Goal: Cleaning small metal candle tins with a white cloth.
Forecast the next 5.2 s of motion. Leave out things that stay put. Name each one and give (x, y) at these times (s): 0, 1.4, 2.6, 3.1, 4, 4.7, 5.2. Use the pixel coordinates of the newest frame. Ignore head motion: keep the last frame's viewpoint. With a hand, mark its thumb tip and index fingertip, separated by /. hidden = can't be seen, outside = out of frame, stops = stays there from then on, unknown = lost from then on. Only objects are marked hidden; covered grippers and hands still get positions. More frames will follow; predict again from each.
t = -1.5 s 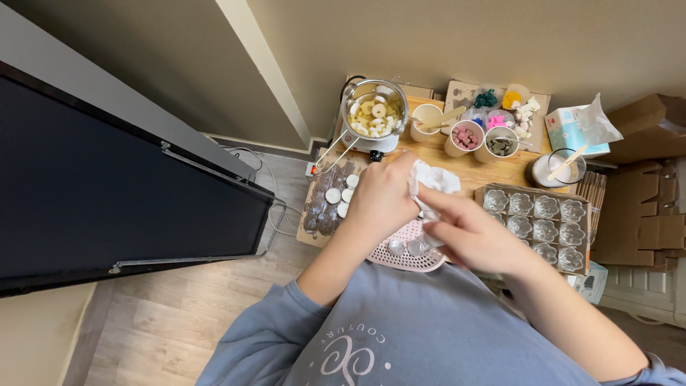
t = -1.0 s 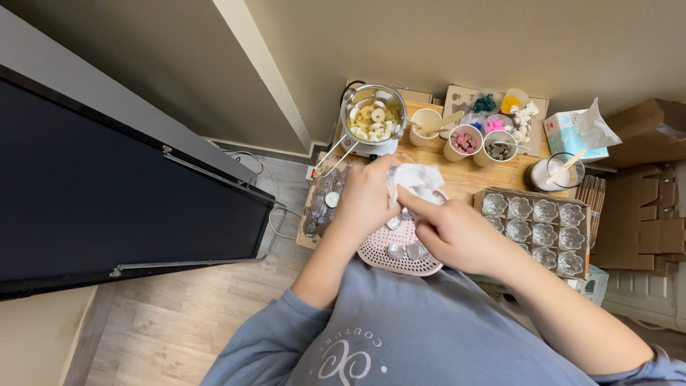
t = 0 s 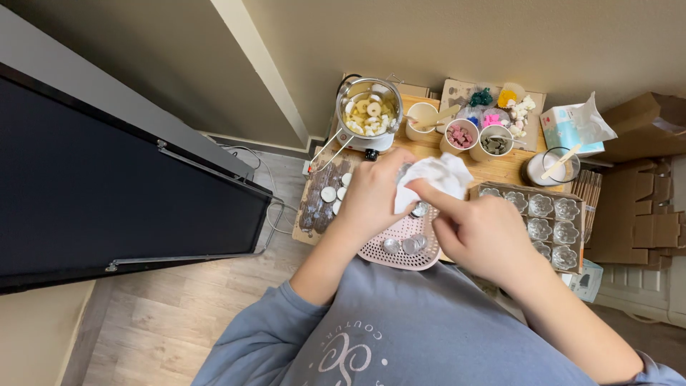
white cloth: (434, 179) (423, 182) (446, 208) (433, 204) (438, 219) (439, 214) (434, 200)
small metal candle tin: hidden (410, 186) (386, 179) (393, 182) (396, 185) (399, 185) (403, 192)
left hand: (420, 193)/(414, 162) (421, 202)/(419, 173) (405, 187)/(396, 168) (416, 194)/(407, 178) (414, 191)/(405, 172) (415, 192)/(409, 173) (405, 188)/(406, 173)
right hand: (439, 221)/(412, 186) (441, 189)/(437, 176) (442, 181)/(430, 176) (445, 180)/(440, 175) (416, 194)/(409, 192) (427, 195)/(426, 186) (405, 191)/(410, 179)

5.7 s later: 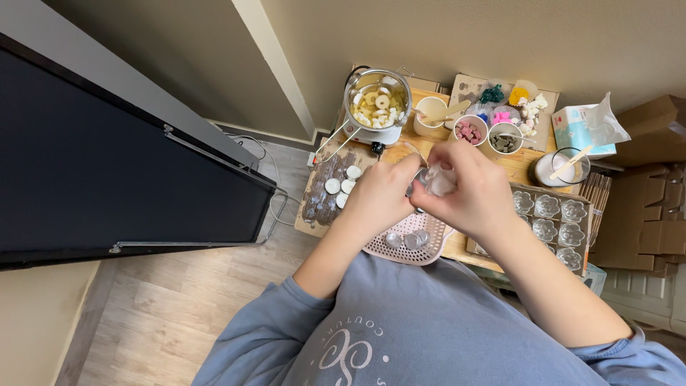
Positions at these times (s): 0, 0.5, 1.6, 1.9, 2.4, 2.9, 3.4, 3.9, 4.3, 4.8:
white cloth: (439, 180) (435, 185) hidden hidden (453, 178) (449, 133) (469, 159) (419, 172) (429, 207) (421, 174)
small metal candle tin: (416, 183) (415, 185) (417, 189) (417, 193) (410, 182) (383, 182) (401, 170) (411, 171) stops
left hand: (417, 186)/(415, 172) (422, 191)/(417, 171) (426, 206)/(421, 184) (423, 208)/(422, 190) (418, 201)/(417, 189) (406, 196)/(401, 182) (427, 183)/(416, 166) (426, 183)/(420, 158) (425, 194)/(423, 171) (420, 184)/(419, 169)
right hand: (416, 184)/(431, 169) (417, 188)/(431, 173) (433, 198)/(426, 178) (428, 202)/(430, 189) (441, 177)/(438, 170) (442, 114)/(445, 113) (469, 147)/(480, 128) (427, 194)/(413, 173) (427, 203)/(412, 186) (445, 206)/(420, 168)

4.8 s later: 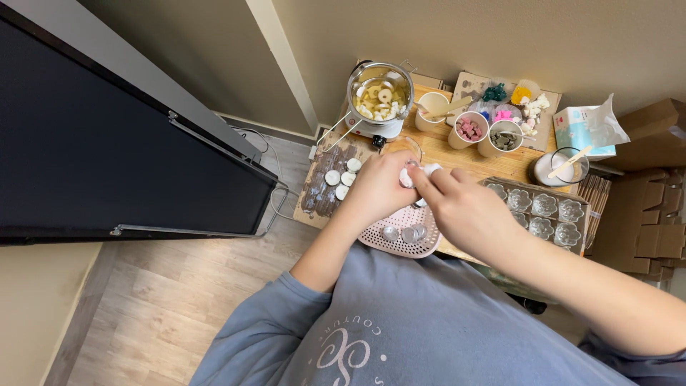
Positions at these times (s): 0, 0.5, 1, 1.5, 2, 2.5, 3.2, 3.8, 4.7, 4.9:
white cloth: (418, 175) (445, 195) (426, 168) (412, 178) (426, 192) (467, 163) (472, 168) (461, 155) (436, 194) (446, 185)
small metal candle tin: (409, 175) (417, 179) (415, 178) (410, 178) (412, 166) (399, 170) (400, 180) (439, 171) (425, 183) (427, 185)
left hand: (417, 185)/(416, 169) (430, 191)/(425, 166) (431, 191)/(428, 165) (417, 184)/(415, 168) (412, 169)/(409, 157) (431, 173)/(412, 162) (424, 202)/(413, 173) (430, 176)/(427, 161) (433, 179)/(436, 160) (436, 181)/(439, 165)
right hand: (441, 207)/(418, 169) (452, 182)/(436, 174) (443, 191)/(430, 173) (422, 199)/(419, 195) (428, 178)/(419, 175) (489, 153)/(472, 141) (497, 154)/(493, 144) (458, 174)/(469, 159) (434, 204)/(445, 194) (451, 174)/(456, 161)

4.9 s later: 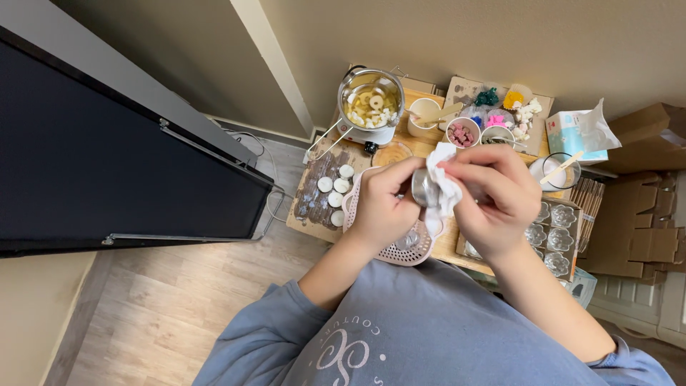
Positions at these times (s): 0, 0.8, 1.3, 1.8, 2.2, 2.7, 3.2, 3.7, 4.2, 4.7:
white cloth: (442, 188) (426, 165) (440, 196) (439, 197) (436, 200) (430, 203) (410, 212) (423, 192) (442, 182) (413, 195)
small metal candle tin: (423, 188) (374, 155) (377, 179) hidden hidden hidden hidden hidden hidden hidden
small metal candle tin: (382, 238) (382, 238) (382, 238) (382, 238) (369, 222) (375, 220) (393, 186) (389, 165) (393, 153) hidden
left hand: (431, 183)/(434, 168) (368, 151)/(365, 149) (375, 175)/(370, 174) (364, 219)/(364, 204) (367, 233)/(361, 221) (371, 222)/(364, 215) (396, 188)/(402, 181) (415, 197)/(418, 160) (422, 194)/(419, 165) (422, 204)/(420, 178)
right hand: (447, 176)/(451, 164) (429, 159)/(431, 151) (447, 188)/(445, 180) (450, 191)/(447, 186) (445, 195)/(441, 188) (437, 196)/(433, 191) (416, 199)/(409, 192) (429, 183)/(425, 171) (448, 186)/(457, 174) (425, 212)/(397, 192)

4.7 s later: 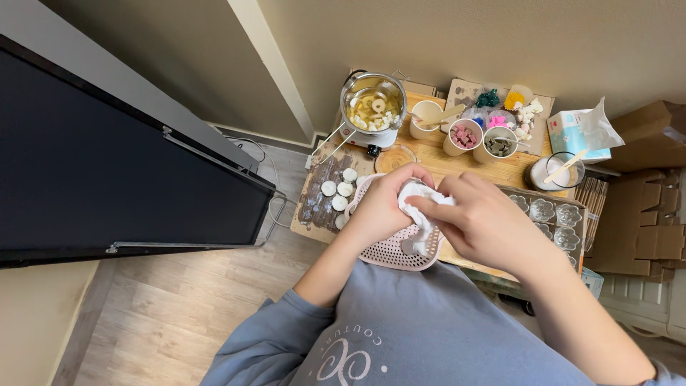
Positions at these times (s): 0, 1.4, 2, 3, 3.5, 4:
white cloth: (422, 206) (439, 187) (431, 200) (446, 204) (453, 189) (435, 200)
left hand: (431, 213)/(428, 187) (434, 207)/(438, 169) (409, 167)/(427, 175) (437, 180)/(466, 169) (438, 173)/(435, 185) (424, 181)/(429, 180)
right hand: (435, 222)/(406, 203) (457, 196)/(472, 219) (449, 208)/(456, 221) (427, 214)/(419, 216) (443, 213)/(428, 195) (431, 215)/(432, 233)

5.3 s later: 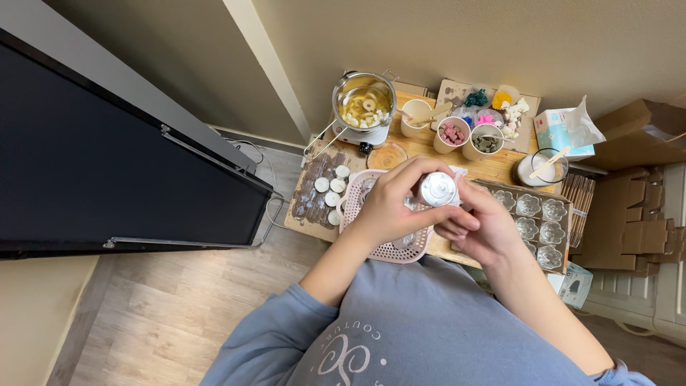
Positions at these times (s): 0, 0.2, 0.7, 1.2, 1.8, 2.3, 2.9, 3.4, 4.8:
white cloth: (459, 182) (489, 163) (476, 152) (465, 163) (472, 160) (478, 162) (446, 164) (483, 158) (446, 192)
small metal candle tin: (437, 189) (428, 175) (436, 177) (430, 169) (430, 172) (434, 165) (452, 193) (447, 193) hidden
left hand: (454, 209)/(446, 172) (446, 196)/(445, 156) (427, 183)/(434, 150) (417, 178)/(422, 150) (413, 174)/(417, 151) (422, 176)/(418, 141) (435, 209)/(450, 178) (453, 225)/(445, 166) (427, 204)/(435, 163)
right hand: (463, 177)/(449, 196) (502, 168)/(483, 167) (463, 178)/(459, 160) (461, 192)/(450, 173) (465, 184)/(458, 172) (469, 187)/(466, 173) (476, 178)/(451, 168) (466, 201)/(480, 179) (438, 195)/(459, 172)

